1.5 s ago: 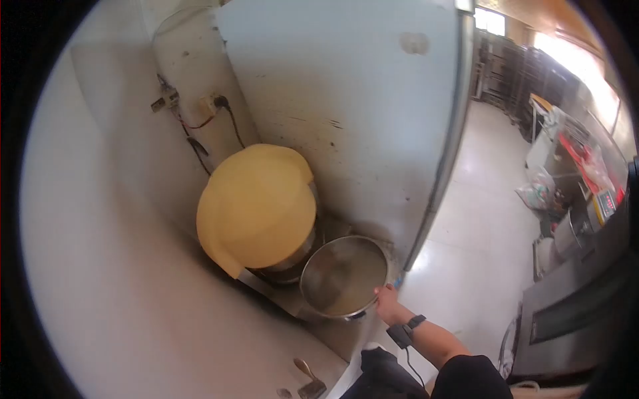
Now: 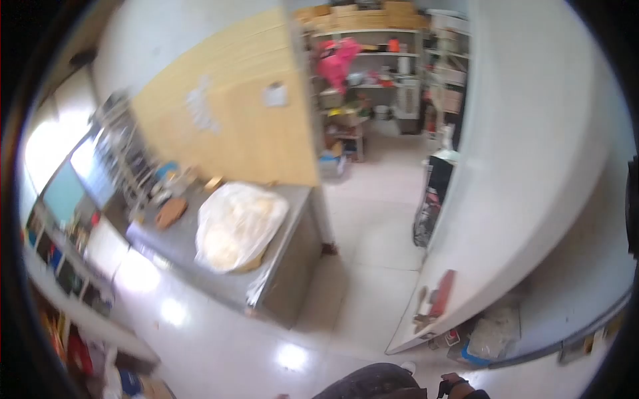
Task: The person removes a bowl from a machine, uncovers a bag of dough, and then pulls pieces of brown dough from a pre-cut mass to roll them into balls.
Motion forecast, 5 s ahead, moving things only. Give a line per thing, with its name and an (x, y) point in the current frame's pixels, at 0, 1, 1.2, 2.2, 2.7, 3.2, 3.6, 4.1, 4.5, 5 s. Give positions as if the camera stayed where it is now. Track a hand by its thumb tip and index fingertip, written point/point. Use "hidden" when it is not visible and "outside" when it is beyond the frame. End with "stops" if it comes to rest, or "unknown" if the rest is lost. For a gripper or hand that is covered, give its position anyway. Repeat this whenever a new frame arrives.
white plastic sheet: (240, 225) (211, 226) (220, 227) (239, 223) (229, 218) (237, 223) stops

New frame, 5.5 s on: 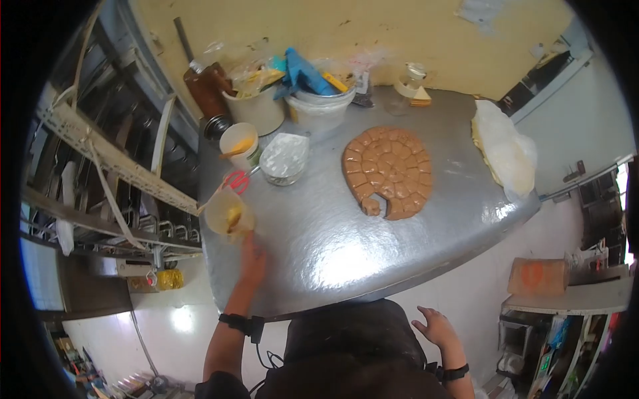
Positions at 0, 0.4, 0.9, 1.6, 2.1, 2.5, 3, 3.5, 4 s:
plastic measuring jug with brush: (229, 213) (218, 205) stops
left hand: (265, 256)/(252, 233) (264, 253)/(254, 236) (264, 254)/(254, 236) (263, 255)/(254, 236) (263, 253)/(253, 234) (263, 254)/(254, 235) (263, 253)/(255, 236) (285, 248)/(282, 237) (377, 216)/(375, 205)
right hand: (413, 322)/(420, 308) (389, 261)/(390, 247) (368, 213)/(372, 199) (371, 220)/(373, 207) (367, 214)/(380, 189) (372, 224)/(376, 202) (426, 293)/(439, 279) (414, 360)/(422, 353) (425, 366)/(425, 364)

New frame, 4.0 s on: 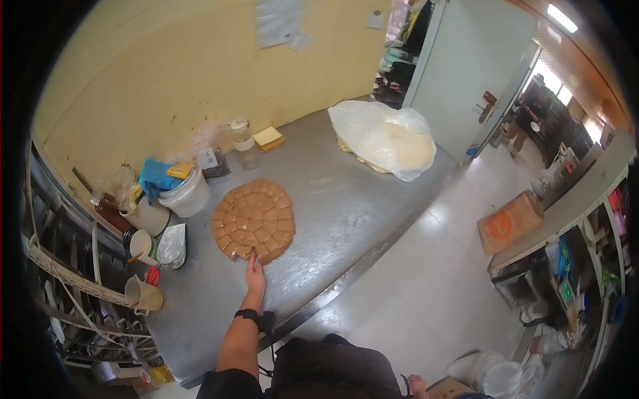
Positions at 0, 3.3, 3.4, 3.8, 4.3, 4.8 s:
brown dough piece: (246, 252) hidden hidden (230, 287) (216, 306) (198, 315)

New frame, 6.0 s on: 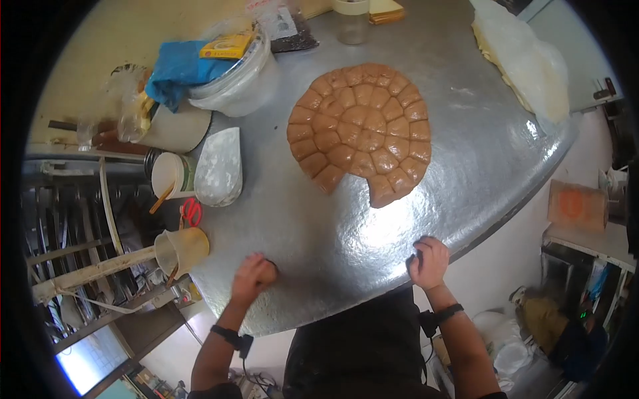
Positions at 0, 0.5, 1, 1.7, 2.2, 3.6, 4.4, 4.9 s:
brown dough piece: (266, 270) (272, 245) (300, 246) (293, 243) (316, 236) (306, 236) (318, 247) (264, 200)
left hand: (272, 281)/(266, 259) (287, 249)/(276, 229) (311, 250)/(305, 241) (307, 248)/(304, 240) (329, 237)/(324, 233) (322, 244)/(316, 234) (321, 258)/(313, 232) (280, 205)/(258, 189)

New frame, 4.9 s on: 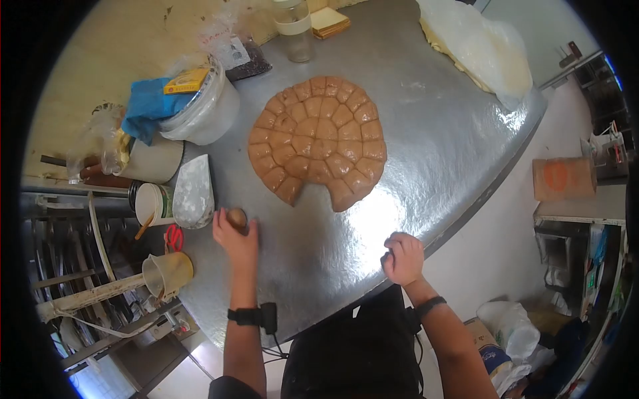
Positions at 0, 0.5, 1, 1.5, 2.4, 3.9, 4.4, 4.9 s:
brown dough piece: (290, 190) (290, 188) (303, 256) (278, 259) (294, 253) (223, 277) (224, 281) (223, 283)
left hand: (249, 221)/(227, 208) (297, 196)/(298, 184) (303, 262)/(306, 254) (291, 265)/(286, 246) (289, 257)/(279, 234) (237, 272)/(217, 261) stops
right hand: (390, 254)/(389, 244) (390, 254)/(389, 246) (390, 255)/(389, 246) (389, 255)/(388, 245) (389, 254)/(388, 245) (305, 255)/(302, 250) (347, 280)/(340, 275) (337, 254)/(324, 242)

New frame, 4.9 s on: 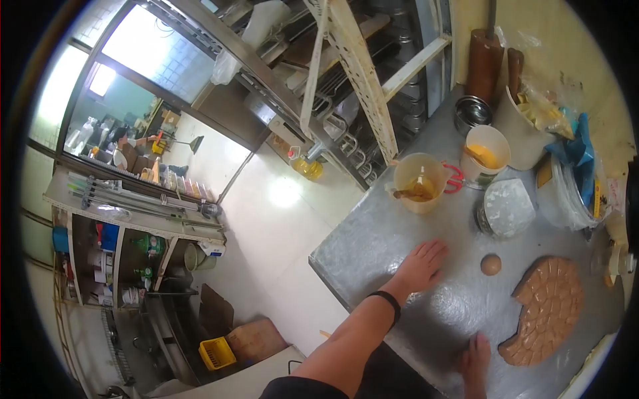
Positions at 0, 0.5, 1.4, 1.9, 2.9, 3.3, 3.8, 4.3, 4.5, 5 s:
brown dough piece: (427, 262) (430, 260) (472, 347) (482, 320) (473, 358) (476, 352) (450, 349) (458, 349) (458, 353) (452, 319)
left hand: (439, 271)/(447, 247) (437, 271)/(445, 249) (435, 269)/(446, 248) (434, 269)/(445, 247) (435, 267)/(448, 247) (436, 267)/(447, 247) (436, 267)/(448, 247) (438, 271)/(448, 252) (453, 343)/(467, 328) (454, 326)/(462, 315)
right hand: (463, 355)/(471, 342) (457, 336)/(462, 325) (459, 342)/(464, 333) (469, 320)/(477, 322) (455, 353)/(465, 352) (458, 353)/(471, 346) (447, 344)/(457, 343) (447, 350)/(462, 340) (473, 370)/(488, 360) (469, 379)/(480, 367)

